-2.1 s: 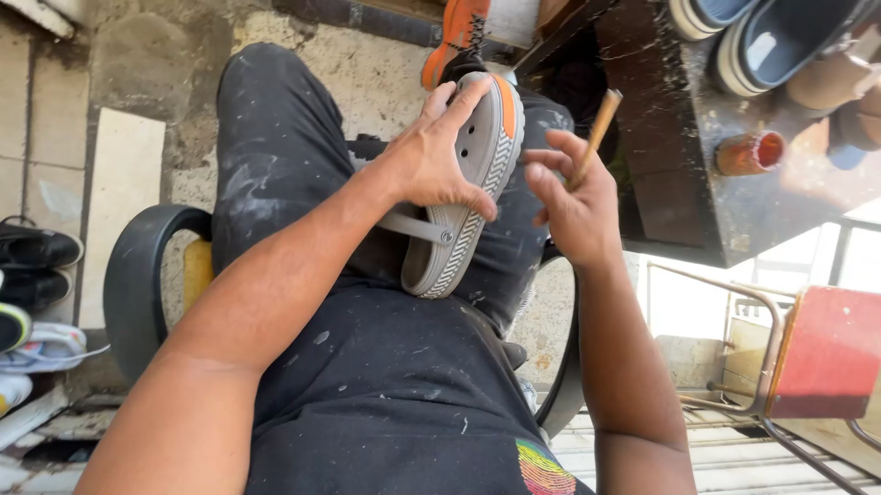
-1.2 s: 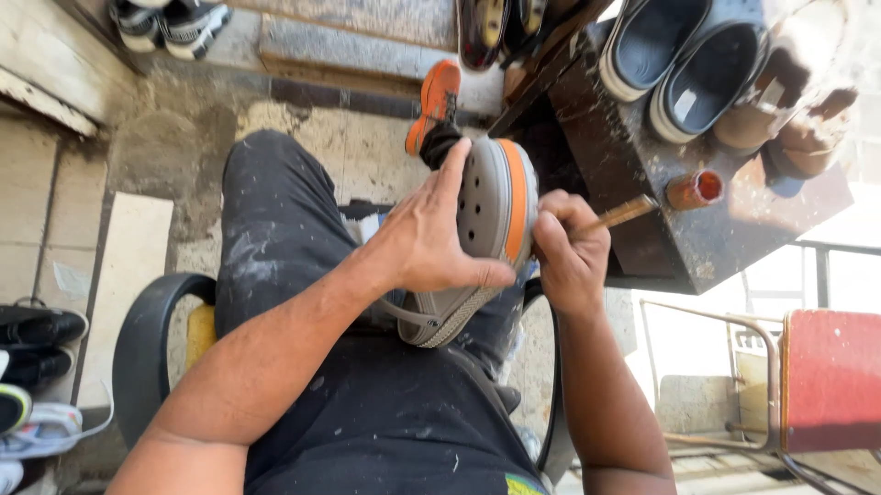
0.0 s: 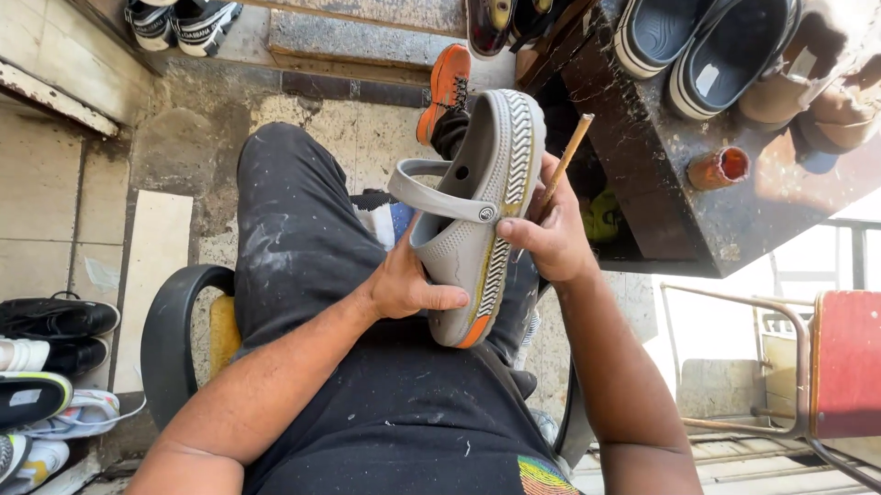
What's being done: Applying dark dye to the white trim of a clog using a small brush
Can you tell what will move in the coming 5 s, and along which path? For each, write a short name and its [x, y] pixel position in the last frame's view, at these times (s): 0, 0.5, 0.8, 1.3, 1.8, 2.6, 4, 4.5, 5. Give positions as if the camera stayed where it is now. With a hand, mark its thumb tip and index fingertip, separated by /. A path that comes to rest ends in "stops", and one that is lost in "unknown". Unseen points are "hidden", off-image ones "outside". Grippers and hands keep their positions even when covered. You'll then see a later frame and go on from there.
gray clog with orange and zigzag trim: [482, 220] [485, 226] [506, 243] [384, 247] [401, 248] [429, 250] [428, 178] [118, 130] [120, 302]
small wooden-handled brush: [559, 172] [570, 153] [616, 153] [447, 271] [482, 264] [513, 253] hidden hidden hidden
left hand: [484, 306]/[465, 194] [488, 306]/[467, 202] [455, 266]/[456, 200] [346, 143]/[361, 120] [393, 139]/[379, 146] [446, 141]/[420, 141] [345, 260]/[342, 169] [103, 268]/[32, 209] [88, 328]/[81, 333]
right hand: [499, 225]/[518, 148] [525, 200]/[534, 133] [680, 228]/[538, 158] [428, 346]/[407, 266] [437, 300]/[425, 249] [460, 263]/[476, 197] unknown

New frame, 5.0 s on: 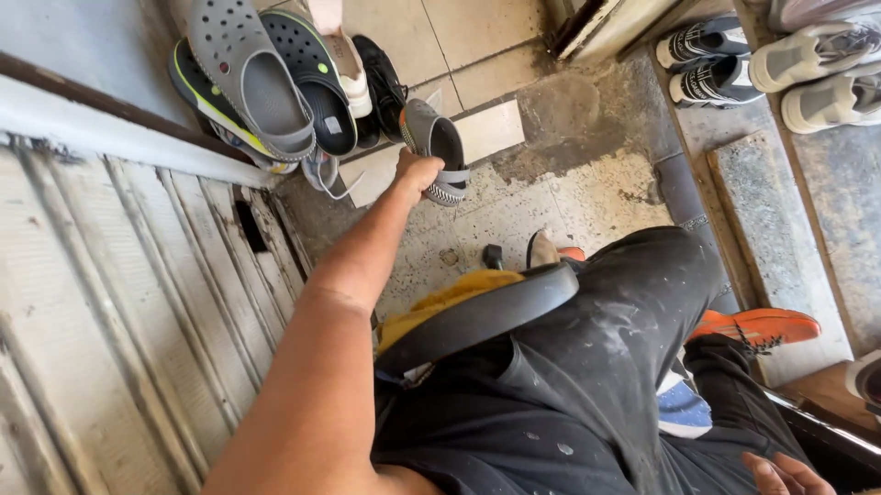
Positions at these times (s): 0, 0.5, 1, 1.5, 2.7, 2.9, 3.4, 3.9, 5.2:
gray clog with orange and zigzag trim: [435, 151] [431, 78] stops
small wooden-handled brush: hidden hidden [795, 459] [841, 490] outside outside outside outside outside
left hand: [439, 167]/[419, 154] [443, 125]/[402, 122] [460, 225]/[450, 205] [715, 201]/[713, 176] [705, 390]/[712, 373] [719, 404]/[725, 390] outside outside outside/[778, 486]
right hand: [760, 463]/[774, 457] [736, 457]/[760, 445] [741, 445]/[761, 441] [786, 473]/[804, 469] outside outside outside outside outside

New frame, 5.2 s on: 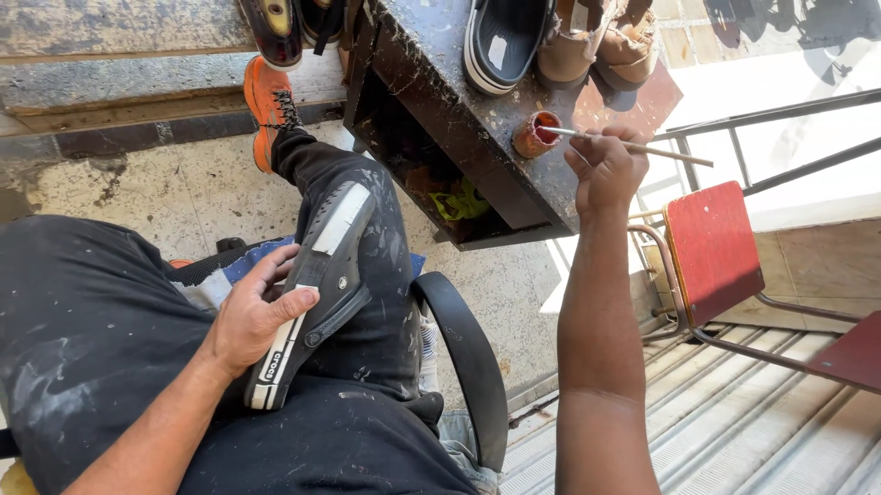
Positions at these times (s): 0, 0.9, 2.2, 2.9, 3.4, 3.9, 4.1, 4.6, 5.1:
small wooden-handled brush: [626, 146] [431, 292] [425, 280] [418, 268] [439, 235] [610, 181] [659, 125] [627, 134] [501, 237]
dark clog with white trim: [314, 292] [280, 293] [286, 294] [286, 296] [286, 295] [309, 293] [316, 292] [314, 292] [295, 286]
left hand: [317, 293]/[297, 245] [332, 305]/[298, 248] [332, 305]/[299, 249] [333, 306]/[300, 249] [334, 306]/[300, 250] [326, 309]/[298, 252] [323, 303]/[299, 251] [324, 303]/[297, 249] [336, 300]/[301, 244]
right hand: [594, 136]/[607, 133] [356, 296]/[362, 302] [348, 282]/[353, 292] [342, 273]/[348, 277] [363, 255]/[381, 252] [550, 165]/[570, 178] [606, 120]/[607, 117] [595, 119]/[598, 124] [456, 247]/[476, 236]

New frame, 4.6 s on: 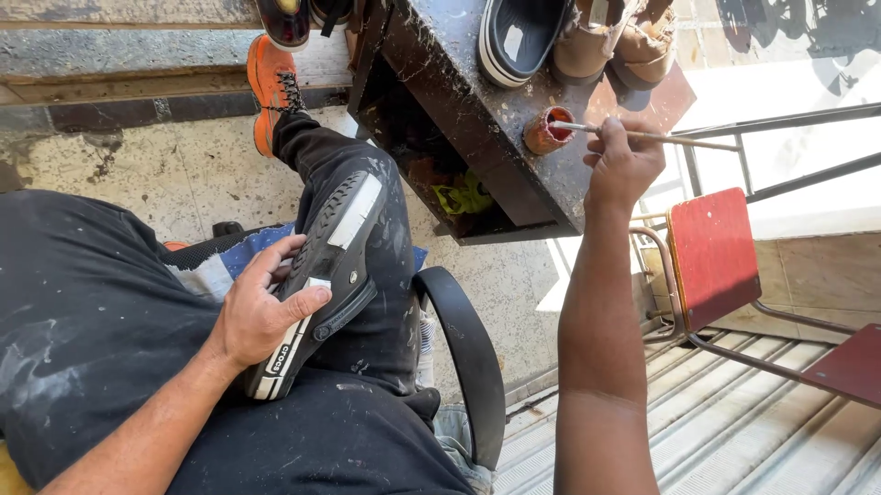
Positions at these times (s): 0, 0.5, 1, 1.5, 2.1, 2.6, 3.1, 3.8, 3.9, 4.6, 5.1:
small wooden-handled brush: [643, 136] [513, 236] [446, 256] [451, 281] [456, 288] [442, 294] [449, 266] [458, 274] [457, 285] [500, 282] [501, 281]
dark clog with white trim: [319, 282] [324, 271] [326, 272] [327, 272] [327, 273] [328, 275] [328, 275] [326, 275] [325, 273] stops
left hand: [327, 293]/[301, 237] [341, 291]/[306, 231] [342, 306]/[305, 233] [342, 305]/[306, 232] [342, 303]/[306, 233] [344, 303]/[307, 233] [348, 305]/[308, 235] [340, 294]/[308, 234] [337, 284]/[309, 233] [325, 261]/[313, 246] [327, 266]/[307, 234]
right hand: [611, 119]/[614, 125] [466, 243]/[487, 233] [394, 276]/[411, 265] [384, 292]/[405, 301] [392, 293]/[411, 304] [379, 287]/[392, 304] [378, 270]/[395, 271] [380, 262]/[400, 266] [383, 268]/[404, 273] [435, 263]/[453, 267] [431, 264]/[454, 268]

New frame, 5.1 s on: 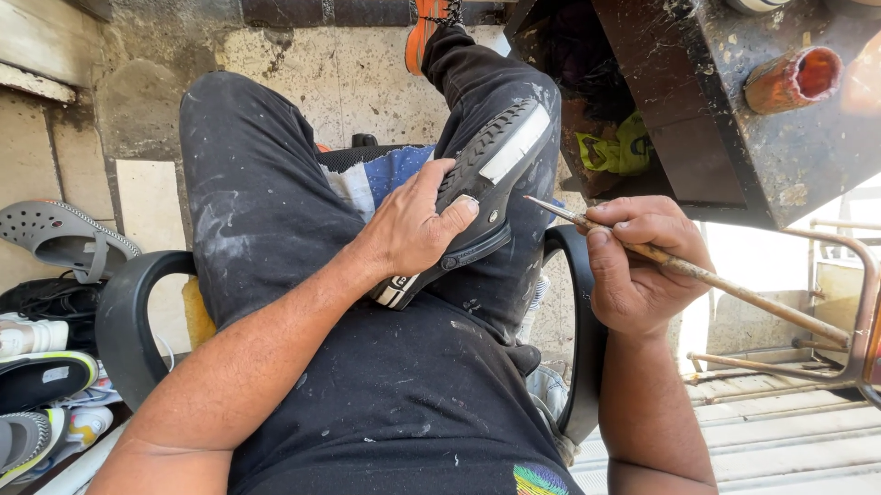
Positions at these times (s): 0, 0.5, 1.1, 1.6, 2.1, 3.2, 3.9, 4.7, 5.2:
small wooden-handled brush: [684, 268] [683, 269] [617, 234] [632, 224] [619, 262] outside [865, 183] [617, 239] [628, 240]
dark clog with white trim: [469, 203] [468, 203] [462, 204] [464, 206] [466, 209] [480, 247] [478, 231] stops
left hand: [472, 202]/[453, 163] [475, 200]/[456, 163] [472, 232]/[449, 165] [476, 240]/[451, 164] [481, 242]/[453, 164] [484, 191]/[498, 156] [498, 153]/[497, 156] [522, 128]/[520, 144] [521, 136]/[523, 145]
right hand: [596, 227]/[623, 238] [597, 228]/[624, 241] [542, 219]/[566, 218] [550, 217]/[575, 218] [530, 221]/[548, 239] [875, 75]/outside [864, 190]/outside [572, 204]/[563, 226] [587, 201]/[579, 225]

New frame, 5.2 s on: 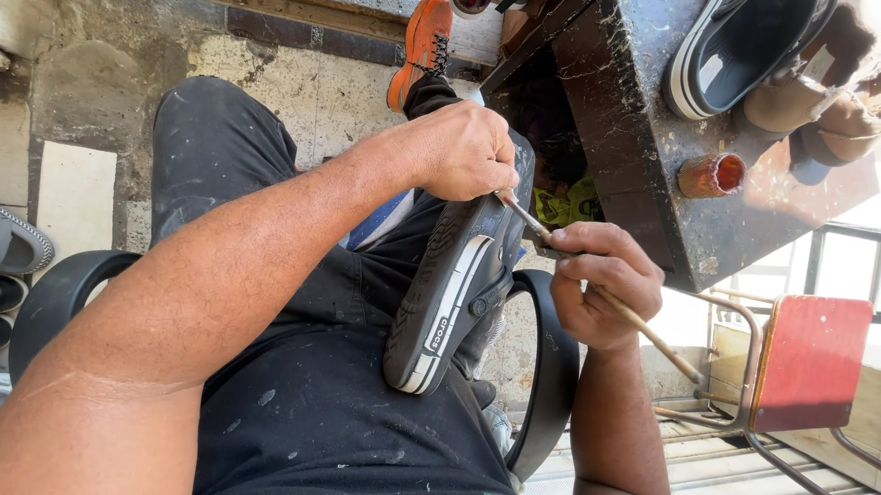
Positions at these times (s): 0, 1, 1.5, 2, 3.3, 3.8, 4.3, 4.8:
small wooden-handled brush: [600, 289] [600, 294] [581, 296] [655, 297] [799, 263] [609, 278] [619, 287] [617, 291]
right hand: [567, 251]/[561, 271] [562, 256]/[559, 276] [551, 255]/[538, 275] [618, 251]/[616, 272] [787, 258]/[804, 257] [552, 248]/[570, 262] [562, 252]/[576, 268] [557, 255]/[572, 273]

